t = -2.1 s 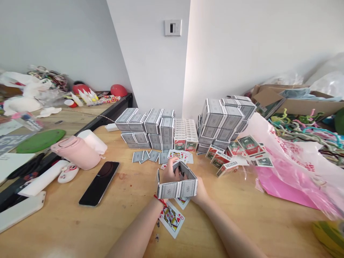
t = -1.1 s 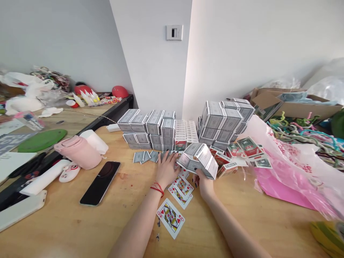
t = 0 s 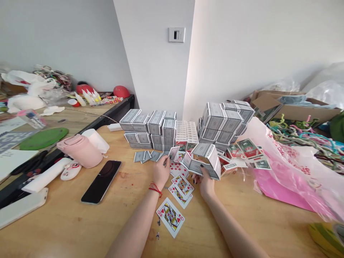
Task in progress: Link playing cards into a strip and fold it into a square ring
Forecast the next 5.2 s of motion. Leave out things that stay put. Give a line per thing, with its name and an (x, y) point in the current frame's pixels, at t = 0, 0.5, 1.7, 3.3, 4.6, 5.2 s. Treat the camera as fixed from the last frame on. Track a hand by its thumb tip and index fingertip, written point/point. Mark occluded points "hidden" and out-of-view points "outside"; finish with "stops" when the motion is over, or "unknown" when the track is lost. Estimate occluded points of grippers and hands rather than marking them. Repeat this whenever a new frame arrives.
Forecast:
folded face card: (174, 153) (168, 155) (169, 163) (171, 162) (167, 160) (168, 159)
left hand: (169, 159)/(170, 157) (171, 163)/(171, 158) (171, 161)/(175, 157) (175, 169)/(170, 162) (174, 162)/(170, 157) (173, 160)/(171, 157)
right hand: (201, 166)/(195, 168) (199, 166)/(196, 175) (194, 169)/(193, 176) (190, 172)/(190, 167) stops

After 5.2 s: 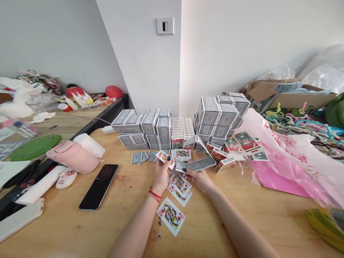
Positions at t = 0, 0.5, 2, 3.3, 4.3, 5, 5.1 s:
folded face card: (165, 158) (164, 158) (170, 157) (172, 163) (175, 163) stops
left hand: (170, 160)/(168, 156) (166, 159)/(168, 156) (174, 162)/(173, 156) (168, 160)/(167, 155) (174, 163)/(174, 155) (177, 164)/(176, 159) (177, 164)/(176, 159)

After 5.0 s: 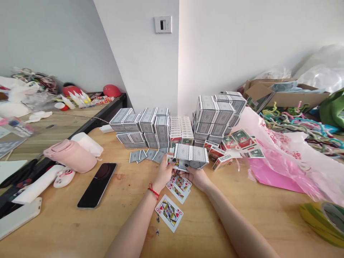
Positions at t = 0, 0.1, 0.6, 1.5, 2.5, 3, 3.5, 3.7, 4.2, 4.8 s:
folded face card: (173, 162) (174, 163) (175, 165) (173, 162) (178, 173) (188, 173) (191, 174) (192, 174) (189, 173) (186, 173)
left hand: (175, 162)/(174, 157) (175, 162)/(174, 157) (176, 163)/(176, 159) (175, 164)/(173, 160) (181, 175)/(184, 173) (188, 176)/(189, 177) (186, 177)/(185, 179) (189, 179)/(186, 182) (188, 175)/(189, 176) (185, 172)/(187, 176)
right hand: (186, 166)/(184, 166) (186, 166)/(184, 165) (185, 167)/(187, 161) (189, 166)/(186, 163) (193, 167)/(194, 166) (203, 157)/(200, 155) (201, 156)/(198, 160) (202, 157)/(201, 161) (199, 161)/(200, 159) (197, 161)/(199, 160)

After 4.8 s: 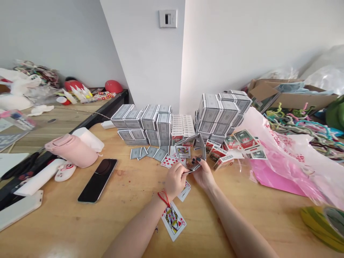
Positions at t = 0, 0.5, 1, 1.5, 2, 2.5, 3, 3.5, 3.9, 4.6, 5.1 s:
strip of linked playing cards: (190, 151) (189, 152) (189, 152) (186, 155) (179, 155) (178, 156) (182, 156) (178, 156) (180, 156) (180, 156) (196, 150)
folded face card: (187, 171) (179, 164) (176, 158) (178, 166) (179, 166) (179, 166) (178, 167) (180, 167) (180, 166) (181, 165) (183, 163)
left hand: (185, 171)/(187, 175) (179, 165)/(177, 160) (176, 164)/(178, 158) (179, 163)/(179, 163) (179, 162)/(177, 167) (179, 161)/(176, 169) (178, 162)/(175, 168) (177, 161)/(178, 167) (179, 162)/(177, 171) (183, 163)/(180, 172) (177, 167)/(181, 163)
right hand: (198, 160)/(200, 159) (193, 165)/(194, 158) (189, 164)/(191, 164) (188, 163)/(193, 158) (186, 163)/(189, 160) (186, 165)/(189, 161) (187, 164)/(188, 160) (186, 165)/(189, 160) (187, 164)/(189, 161) (188, 164)/(190, 159) (190, 164)/(192, 167)

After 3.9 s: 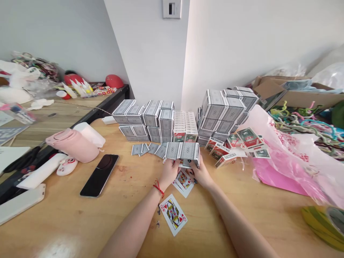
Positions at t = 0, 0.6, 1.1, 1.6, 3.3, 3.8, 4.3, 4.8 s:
strip of linked playing cards: (182, 153) (182, 153) (199, 148) (191, 154) (180, 156) (206, 148) (202, 148) (205, 146)
folded gray-backed card: (161, 150) (161, 150) (161, 150) (161, 150) (161, 150) (161, 150) (167, 150) (182, 155)
left hand: (181, 159)/(179, 168) (186, 160)/(182, 169) (179, 164)/(183, 160) (184, 164)/(183, 168) (180, 161)/(185, 161) (174, 158)/(176, 165) (168, 156)/(166, 147) (181, 166)/(185, 165)
right hand: (190, 161)/(191, 158) (190, 161)/(192, 157) (193, 161)/(194, 164) (187, 167)/(193, 174) (186, 164)/(191, 173) (194, 158)/(197, 169) (193, 159)/(194, 160) (192, 162)/(196, 161)

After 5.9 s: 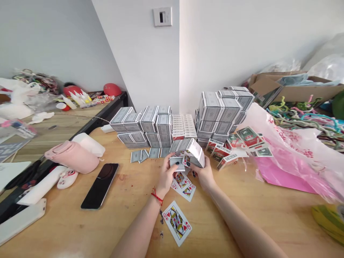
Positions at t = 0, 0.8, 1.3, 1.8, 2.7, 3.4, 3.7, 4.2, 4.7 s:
strip of linked playing cards: (190, 153) (186, 156) (186, 156) (187, 155) (185, 156) (184, 158) stops
folded gray-backed card: (177, 163) (178, 166) (178, 166) (178, 164) (179, 166) (183, 167) stops
left hand: (177, 165)/(176, 155) (176, 161)/(176, 161) (174, 160)/(176, 157) (171, 159)/(176, 159) (173, 159)/(177, 158) (177, 161)/(182, 162) (176, 160)/(180, 159) stops
right hand: (190, 165)/(199, 156) (194, 165)/(196, 162) (193, 164)/(197, 157) (194, 166)/(194, 160) (192, 168)/(194, 164) (190, 168)/(192, 168) (196, 165)/(194, 160) unknown

